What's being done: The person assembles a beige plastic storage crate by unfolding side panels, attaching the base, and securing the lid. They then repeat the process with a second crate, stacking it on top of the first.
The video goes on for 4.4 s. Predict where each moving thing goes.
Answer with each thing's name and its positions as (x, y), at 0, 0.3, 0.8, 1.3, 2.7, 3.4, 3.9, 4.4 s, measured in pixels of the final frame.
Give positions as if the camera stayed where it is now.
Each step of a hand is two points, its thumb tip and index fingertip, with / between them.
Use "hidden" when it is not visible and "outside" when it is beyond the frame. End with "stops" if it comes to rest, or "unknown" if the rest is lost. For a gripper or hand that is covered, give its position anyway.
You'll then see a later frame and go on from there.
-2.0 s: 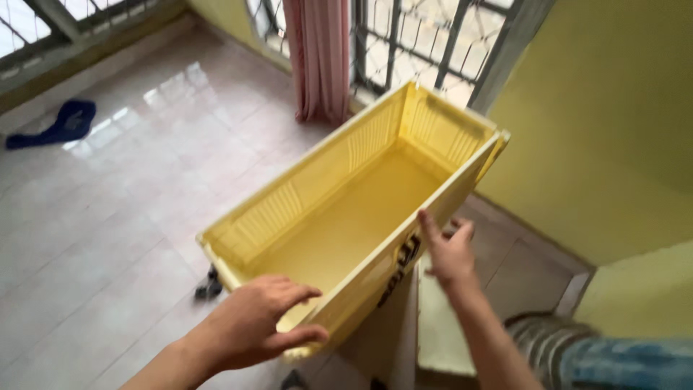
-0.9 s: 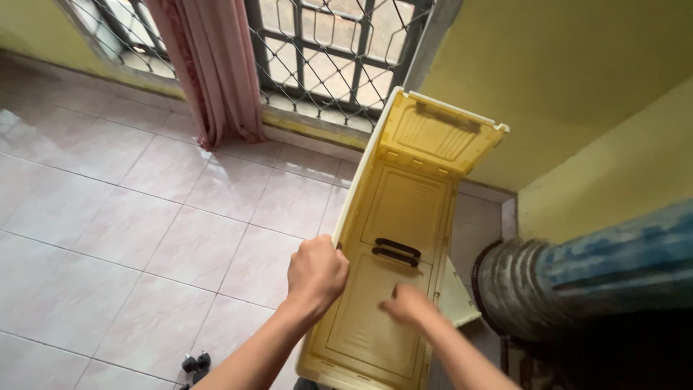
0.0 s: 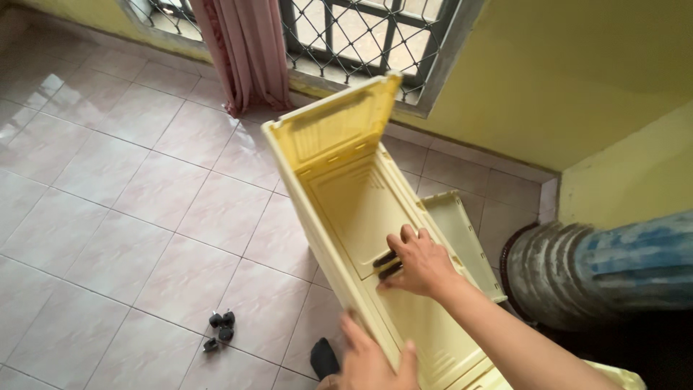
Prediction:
beige stacked plastic crate cabinet: (384, 244) (393, 251) (384, 233) (382, 218) (372, 214) (384, 216) (401, 207) (401, 209)
left hand: (405, 333)/(341, 294) (319, 161)/(314, 120) (363, 113)/(390, 64) (372, 98)/(379, 79) (367, 101)/(367, 70) (317, 97)/(325, 104) (286, 93)/(329, 119) (307, 111)/(332, 112)
right hand: (383, 292)/(393, 245) (401, 266)/(407, 239) (457, 179)/(433, 190) (464, 174)/(444, 185) (440, 144)/(440, 135) (350, 152)/(358, 148) (319, 147)/(338, 174) (324, 146)/(341, 171)

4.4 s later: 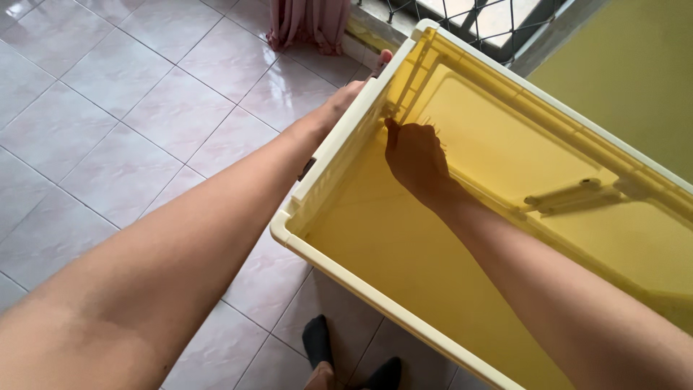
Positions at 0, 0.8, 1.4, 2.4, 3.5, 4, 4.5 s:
beige stacked plastic crate cabinet: (471, 227) (482, 260) (464, 249) (419, 209) (389, 210) (418, 229) (419, 233)
right hand: (389, 120)/(401, 156) outside outside (658, 312)/(618, 284) (692, 326)/(611, 285) (677, 327)/(675, 311) (623, 366)/(631, 344)

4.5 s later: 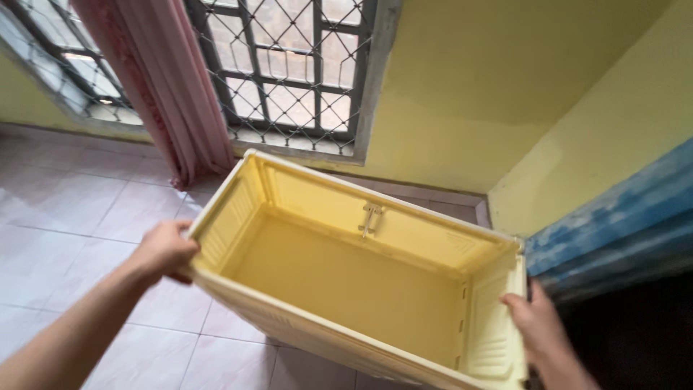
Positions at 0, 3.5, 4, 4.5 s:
beige stacked plastic crate cabinet: (357, 276) (251, 295) (251, 295) (225, 266)
beige plastic crate base tray: hidden (419, 296) (438, 296) (456, 200)
right hand: (504, 295)/(507, 278) (469, 348)/(471, 344) (490, 360)/(491, 362) (533, 281)/(526, 284)

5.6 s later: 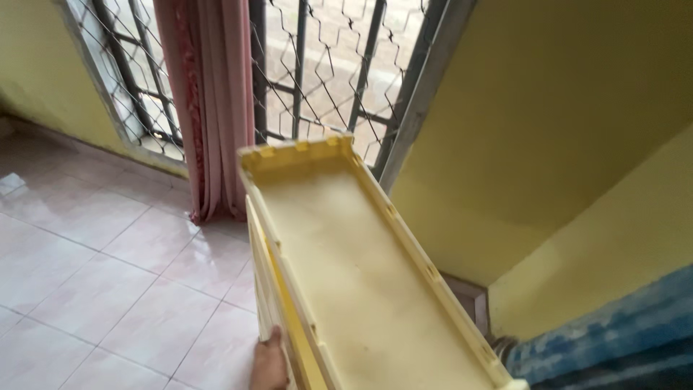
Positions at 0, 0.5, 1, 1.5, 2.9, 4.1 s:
beige stacked plastic crate cabinet: (276, 314) (263, 327) (253, 320) (290, 354) (300, 376) (300, 376)
beige plastic crate base tray: hidden (349, 281) (334, 280) (348, 274) (347, 264) (339, 267)
left hand: (275, 320)/(278, 345) (249, 202)/(219, 202) (235, 189)/(231, 185) (202, 227)/(194, 229) (227, 214)/(221, 211) (242, 196)/(241, 200)

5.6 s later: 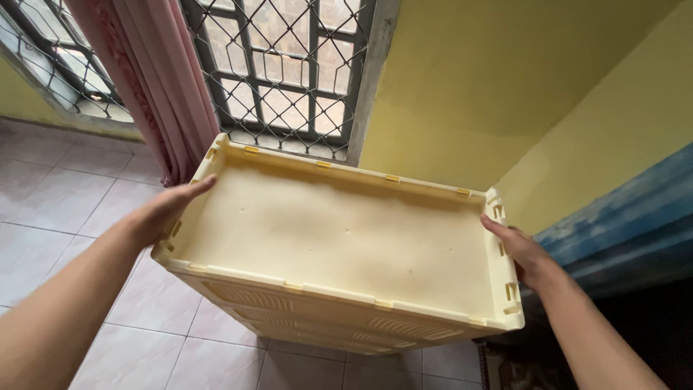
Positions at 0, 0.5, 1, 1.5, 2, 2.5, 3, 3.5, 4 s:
beige plastic crate base tray: (344, 233) (349, 242) (342, 236) (349, 238) (359, 220) (375, 221) (373, 227) (357, 233) (346, 234)
left hand: (214, 181)/(217, 196) (195, 217)/(192, 236) (186, 217)/(157, 226) (471, 234)/(463, 194) (495, 219)/(488, 188) (488, 222)/(480, 193) (483, 223)/(483, 196) (386, 185)/(383, 154) (186, 182)/(198, 203)
right hand: (483, 223)/(474, 236) (495, 266)/(487, 278) (482, 265)/(478, 275) (471, 262)/(462, 298) (477, 274)/(443, 278) (495, 252)/(474, 255) (475, 266)/(488, 261) (479, 265)/(495, 261) (503, 261)/(520, 253)

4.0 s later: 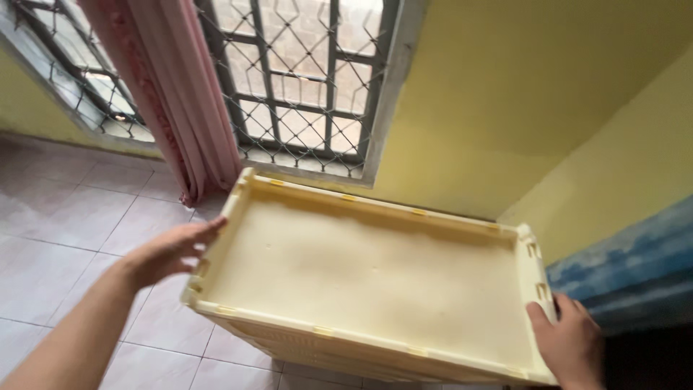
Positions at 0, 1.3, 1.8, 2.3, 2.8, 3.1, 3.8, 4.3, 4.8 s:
beige plastic crate base tray: (374, 273) (355, 261) (356, 267) (336, 278) (419, 272) (419, 272) hidden hidden hidden
left hand: (221, 219)/(229, 235) (237, 231)/(227, 228) (232, 231)/(227, 222) (350, 210)/(333, 176) (555, 289)/(561, 276) outside outside outside outside
right hand: (531, 302)/(549, 295) (547, 300)/(566, 293) (534, 302)/(551, 298) (508, 300)/(525, 294) outside outside outside outside outside

